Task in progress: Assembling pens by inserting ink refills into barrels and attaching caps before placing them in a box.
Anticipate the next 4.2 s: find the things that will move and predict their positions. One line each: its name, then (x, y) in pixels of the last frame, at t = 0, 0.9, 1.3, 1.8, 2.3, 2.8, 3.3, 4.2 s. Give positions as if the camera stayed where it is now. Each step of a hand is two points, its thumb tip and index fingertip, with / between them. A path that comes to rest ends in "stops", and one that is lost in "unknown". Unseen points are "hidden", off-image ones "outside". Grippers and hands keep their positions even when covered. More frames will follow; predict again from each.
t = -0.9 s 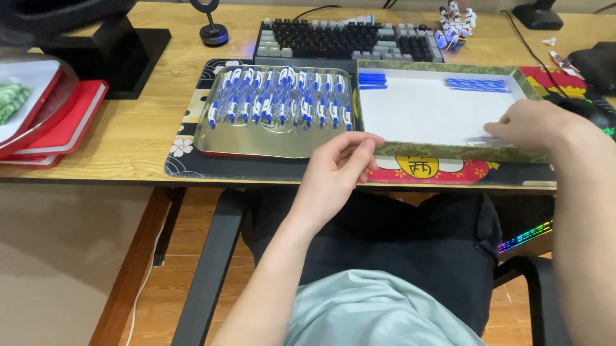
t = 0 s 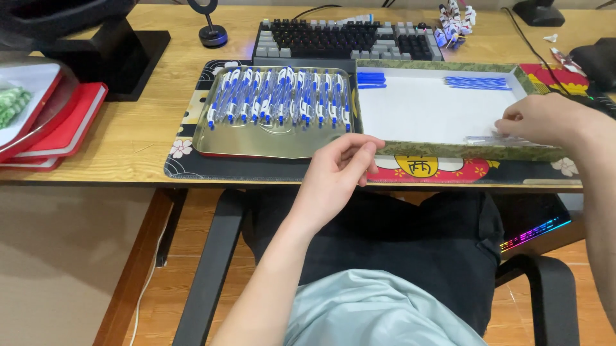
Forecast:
blue ink refill: (478, 88) (478, 88) (478, 88) (478, 88) (478, 88) (478, 88) (478, 88) (453, 107)
black computer mouse: (597, 109) (582, 117) stops
left hand: (371, 148)/(384, 148) (370, 152)/(383, 151) (372, 151)/(383, 150) (374, 153)/(386, 152) (373, 154)/(385, 153) (376, 155)/(389, 155) (373, 153)/(384, 154) (376, 160)/(383, 159)
right hand: (497, 122)/(508, 138) (576, 115)/(588, 98) (561, 124)/(571, 99) (566, 90)/(578, 78) (498, 128)/(512, 141) (488, 131)/(504, 136) (475, 104)/(472, 89) (469, 119)/(473, 114)

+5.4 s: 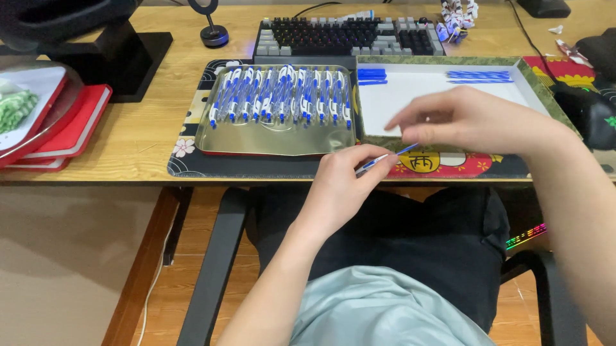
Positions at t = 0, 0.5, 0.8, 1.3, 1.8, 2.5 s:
clear pen barrel with white clip: (370, 164) (360, 161) (360, 161) (362, 161) (361, 156) (368, 150)
blue pen cap: (372, 83) (378, 92) (380, 95) (385, 95) (385, 119) (387, 121)
left hand: (394, 159)/(394, 159) (381, 150)/(388, 150) (382, 152)/(389, 151) (382, 151)/(388, 149) (383, 146)/(387, 148) (381, 144)/(387, 143)
right hand: (408, 129)/(394, 133) (370, 101)/(370, 91) (388, 103)/(383, 91) (395, 106)/(380, 91) (388, 113)/(387, 104) (391, 119)/(386, 107)

